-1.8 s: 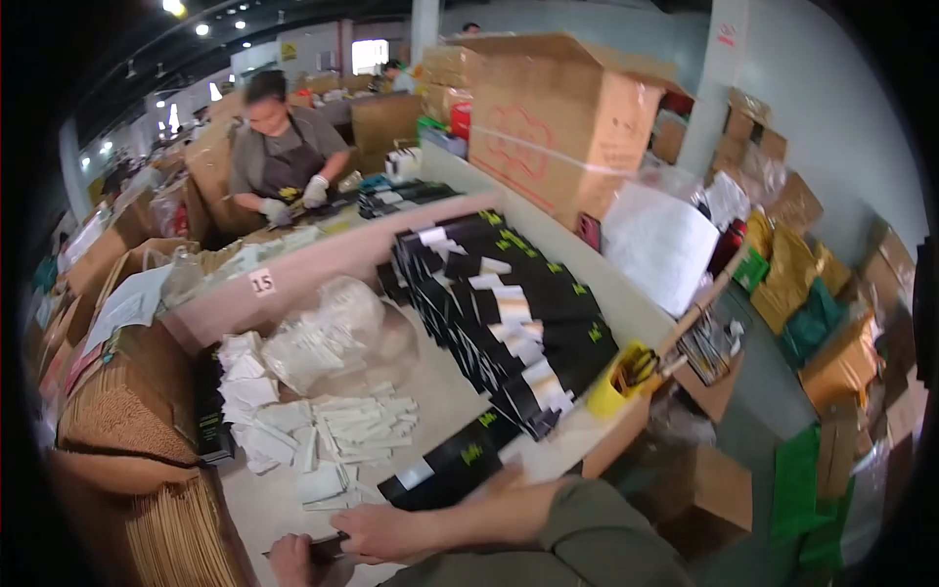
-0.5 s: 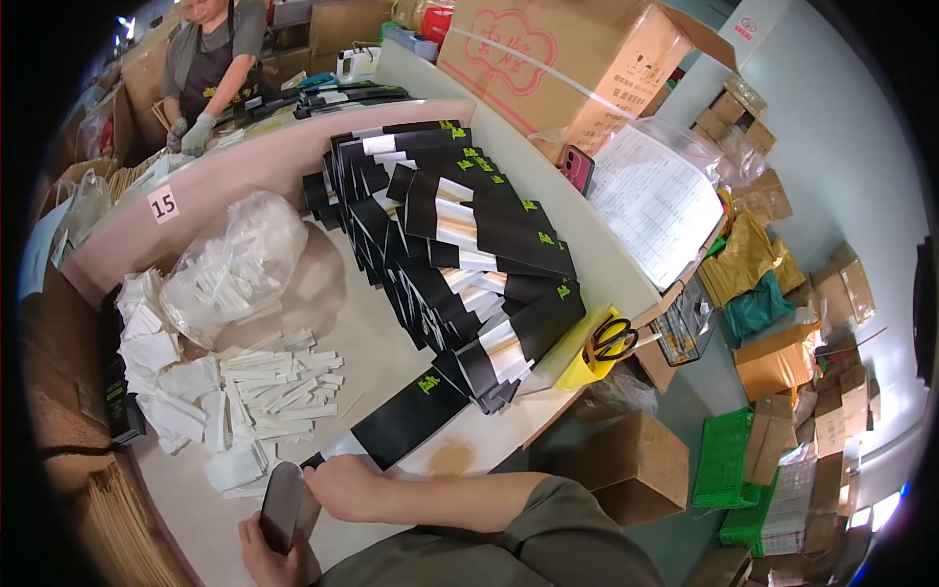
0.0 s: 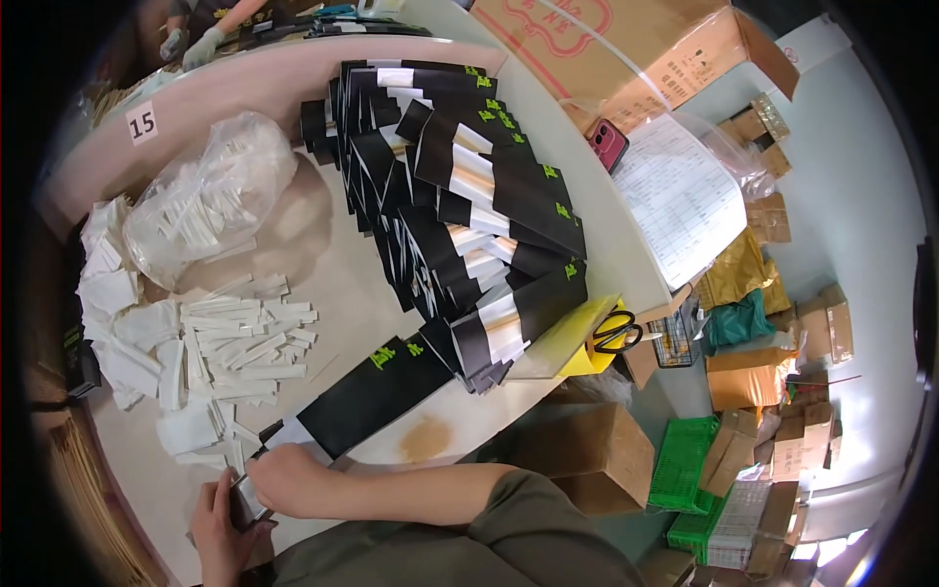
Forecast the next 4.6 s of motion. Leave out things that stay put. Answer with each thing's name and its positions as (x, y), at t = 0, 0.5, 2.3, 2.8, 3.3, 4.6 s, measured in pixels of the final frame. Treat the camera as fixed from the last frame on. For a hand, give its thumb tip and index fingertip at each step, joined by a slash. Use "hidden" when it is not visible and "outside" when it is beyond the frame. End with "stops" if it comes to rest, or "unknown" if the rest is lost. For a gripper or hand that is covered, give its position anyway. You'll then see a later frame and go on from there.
black paper sleeve: (343, 412) (357, 409) (357, 409) (357, 409) (357, 409) (365, 419)
left hand: (260, 533)/(219, 474) (167, 453)/(161, 424) unknown
right hand: (267, 483)/(272, 475) (272, 382)/(273, 367) (240, 468)/(238, 456) (236, 485)/(237, 474) (251, 485)/(255, 479) (305, 491)/(296, 473)

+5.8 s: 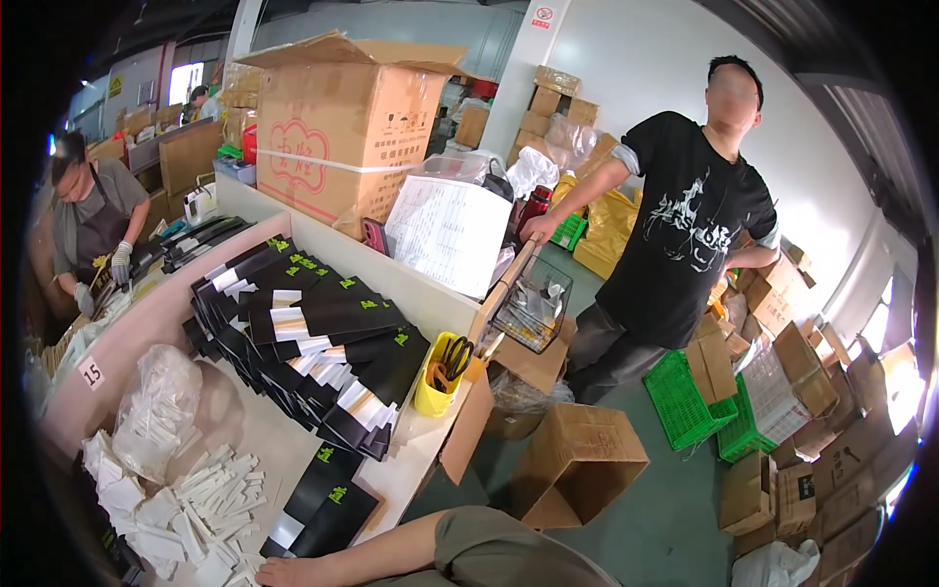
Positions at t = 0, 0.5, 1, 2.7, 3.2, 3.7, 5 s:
metal loading scoop: hidden hidden (246, 547) outside stops
black paper sleeve: (332, 525) (315, 350) (356, 377) stops
black paper sleeve: (305, 499) (305, 499) (319, 489) (316, 507) (316, 507) (316, 507) (326, 512)
left hand: outside outside (276, 586)/(269, 580) unknown
right hand: outside (258, 507)/(239, 484) (289, 573)/(285, 556) (224, 481)/(227, 475) (220, 526)/(218, 523) (237, 586)/(236, 581) outside/(294, 576)

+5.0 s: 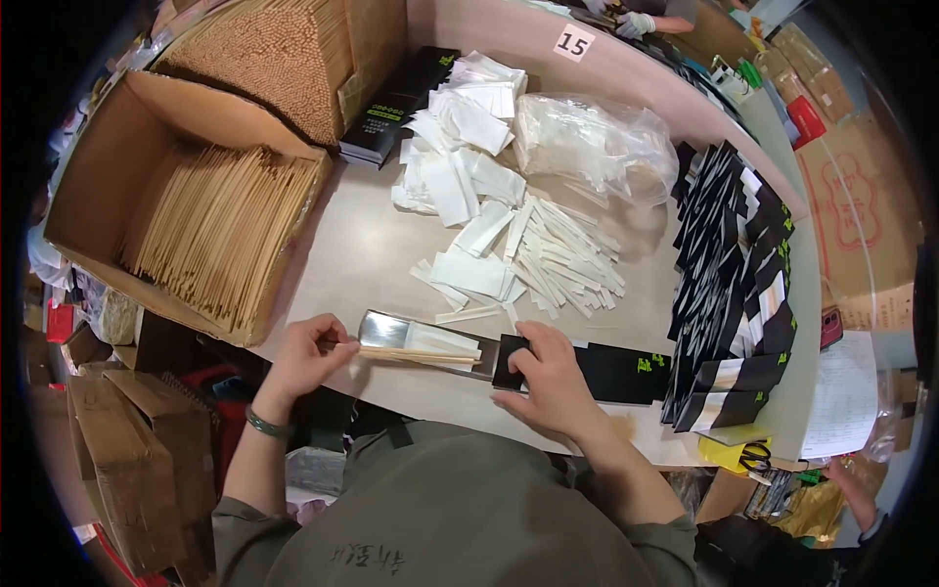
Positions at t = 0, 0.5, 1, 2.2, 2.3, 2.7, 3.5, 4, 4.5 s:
metal loading scoop: (427, 343) (427, 343) (433, 295) (554, 365) (561, 368) (455, 344) (418, 360) stops
black paper sleeve: (584, 371) (568, 390) (697, 297) hidden hidden hidden hidden hidden hidden
black paper sleeve: hidden (604, 365) (604, 365) (604, 365) (625, 369) (592, 373) (561, 381) stops
pair of wooden chopsticks: (417, 354) (469, 339) hidden hidden hidden hidden hidden hidden hidden
folded white napkin: hidden hidden hidden hidden hidden hidden (472, 270) (439, 310) (431, 359)
white toothpick packet: hidden hidden hidden hidden hidden hidden (549, 289) (496, 325) (435, 366)
left hand: (358, 341)/(348, 344) (451, 342)/(454, 327) (393, 324)/(383, 303) (514, 413)/(518, 363) (518, 418)/(511, 382) (432, 382)/(424, 337) (256, 270)/(249, 261) (241, 267)/(241, 264) (345, 355)/(355, 349)
right hand: (501, 386)/(516, 371) (485, 383)/(497, 359) (581, 284)/(590, 264) (602, 397)/(611, 352) (541, 405)/(545, 357) (506, 373)/(526, 380) (547, 274)/(551, 271) (472, 324)/(477, 322) (465, 378)/(476, 367)

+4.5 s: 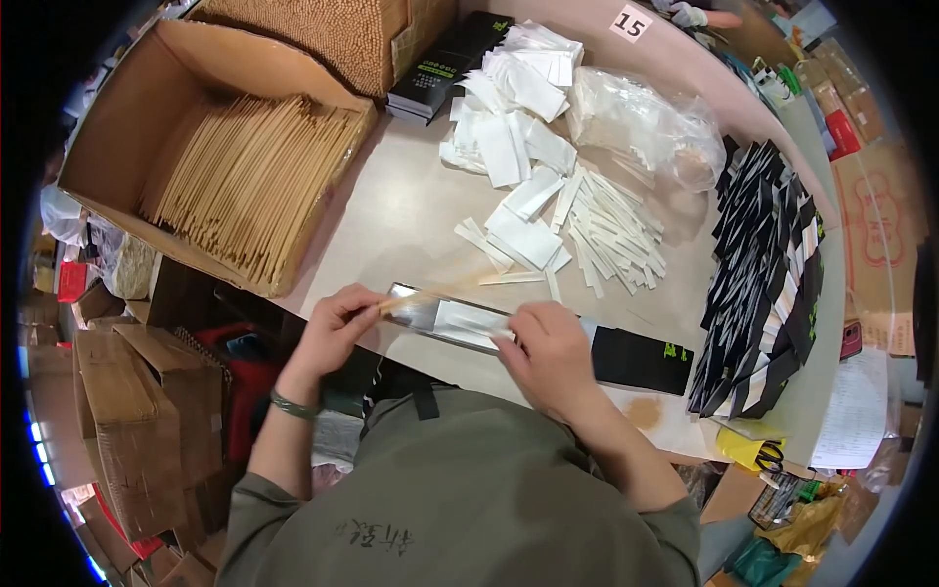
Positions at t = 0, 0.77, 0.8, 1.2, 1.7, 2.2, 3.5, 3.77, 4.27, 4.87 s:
metal loading scoop: (453, 318) (456, 320) (453, 321) (588, 366) (496, 330) (453, 308) (453, 308) (453, 308) (453, 308) (519, 335)
black paper sleeve: (613, 355) (638, 383) (649, 385) hidden hidden hidden hidden hidden hidden hidden
black paper sleeve: hidden (621, 340) (621, 340) (650, 358) (638, 355) (612, 348) (612, 348) (615, 349) (606, 363) hidden
pair of wooden chopsticks: hidden hidden hidden hidden hidden hidden (464, 259) (429, 310) hidden hidden
folded white napkin: hidden hidden hidden (525, 236) (525, 236) (525, 236) (432, 300) (454, 304) hidden hidden
left hand: (376, 312)/(387, 307) (454, 332)/(461, 293) (435, 322)/(442, 288) (536, 404)/(548, 367) (452, 368)/(468, 305) (284, 210)/(275, 192) (400, 281)/(395, 286) (378, 297)/(368, 299) (495, 323)/(496, 308) (513, 373)/(505, 341)
right hand: (502, 344)/(515, 332) (495, 360)/(494, 340) (487, 362)/(484, 345) (574, 389)/(588, 366) (550, 337)/(559, 343) (596, 274)/(606, 271) (451, 325)/(448, 303) (531, 362)/(549, 346) (508, 355)/(515, 329) (637, 352)/(651, 327)

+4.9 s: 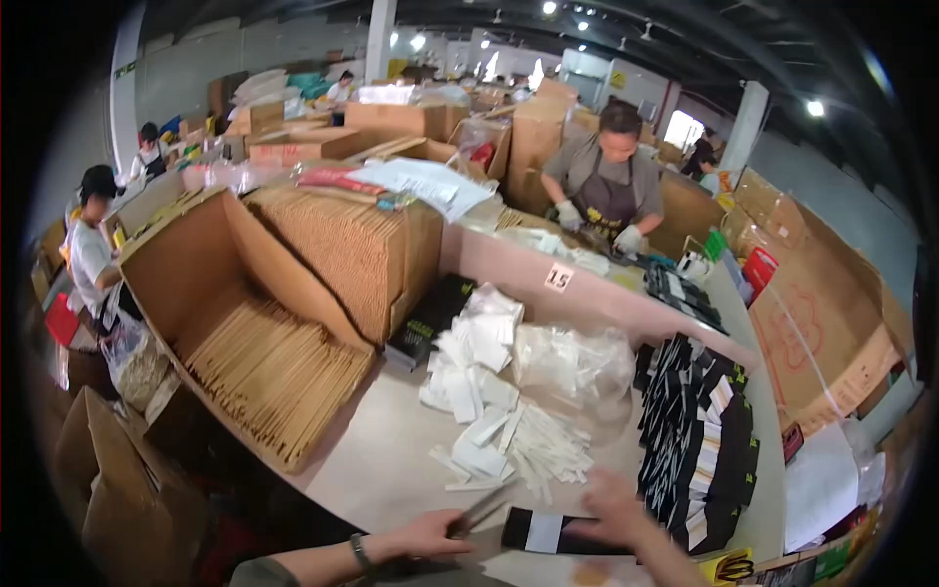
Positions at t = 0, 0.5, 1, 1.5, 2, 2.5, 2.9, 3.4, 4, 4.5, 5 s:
metal loading scoop: (474, 517) (464, 505) (434, 512) (434, 512) (434, 512) (434, 512) (434, 512) (434, 512) (488, 528) (455, 518) (432, 509)
black paper sleeve: (569, 534) (575, 527) (546, 522) (546, 522) (546, 522) (559, 523) (559, 522) (558, 541) hidden hidden hidden
pair of wooden chopsticks: hidden hidden hidden hidden hidden (280, 375) (421, 512) hidden hidden hidden hidden
folded white napkin: hidden hidden hidden (474, 445) (434, 505) (452, 505) (452, 505) hidden hidden hidden hidden
white toothpick packet: hidden hidden hidden (499, 464) (437, 512) (457, 517) hidden hidden hidden hidden hidden
left hand: (473, 548)/(467, 527) (444, 532)/(445, 491) (472, 500)/(478, 462) (291, 423)/(289, 416) (282, 412)/(278, 406) (270, 400)/(269, 402) (377, 497)/(376, 493) (478, 524)/(480, 500) (473, 559)/(474, 537) (442, 539)/(449, 496) (482, 444)/(479, 432)
right hand: (577, 523)/(586, 503) (500, 521)/(515, 527) (527, 470)/(535, 470) (499, 463)/(500, 461) (455, 517)/(461, 516) (495, 526)/(499, 517) (495, 545)/(506, 532) (484, 539)/(492, 519) (556, 537)/(564, 517) (506, 519)/(518, 526) (504, 429)/(514, 435)

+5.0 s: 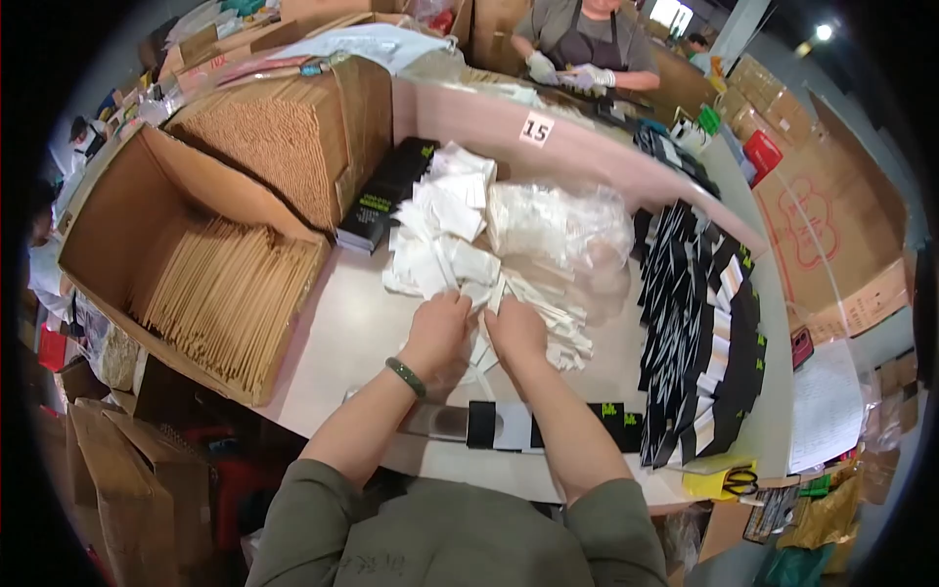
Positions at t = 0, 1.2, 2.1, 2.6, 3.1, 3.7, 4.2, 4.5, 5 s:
metal loading scoop: (430, 420) (430, 420) (430, 420) (430, 420) (419, 380) (438, 384) (448, 405) (456, 407) (422, 421)
black paper sleeve: (547, 427) (547, 427) (549, 424) (545, 435) (710, 371) hidden hidden hidden hidden
black paper sleeve: hidden hidden hidden (558, 436) (558, 436) (545, 418) (570, 422) (570, 423) (560, 427)
pair of wooden chopsticks: hidden (235, 275) (385, 422) hidden hidden hidden hidden hidden hidden
folded white napkin: hidden (439, 351) (416, 414) hidden hidden hidden hidden hidden hidden
left hand: (466, 332)/(461, 318) (249, 344)/(249, 338) (322, 418)/(322, 417) (446, 410)/(449, 401) (418, 422)/(403, 404) (445, 424)/(429, 405) (454, 440)/(439, 421) (449, 436)/(439, 405) (446, 452)/(461, 398)
right hand: (490, 312)/(502, 318) (460, 362)/(461, 360) (480, 452)/(493, 435) (469, 439)/(475, 420) (606, 370)/(617, 362) (481, 425)/(509, 423) (507, 430)/(534, 433) (497, 427)/(519, 435) (483, 389)/(494, 391)

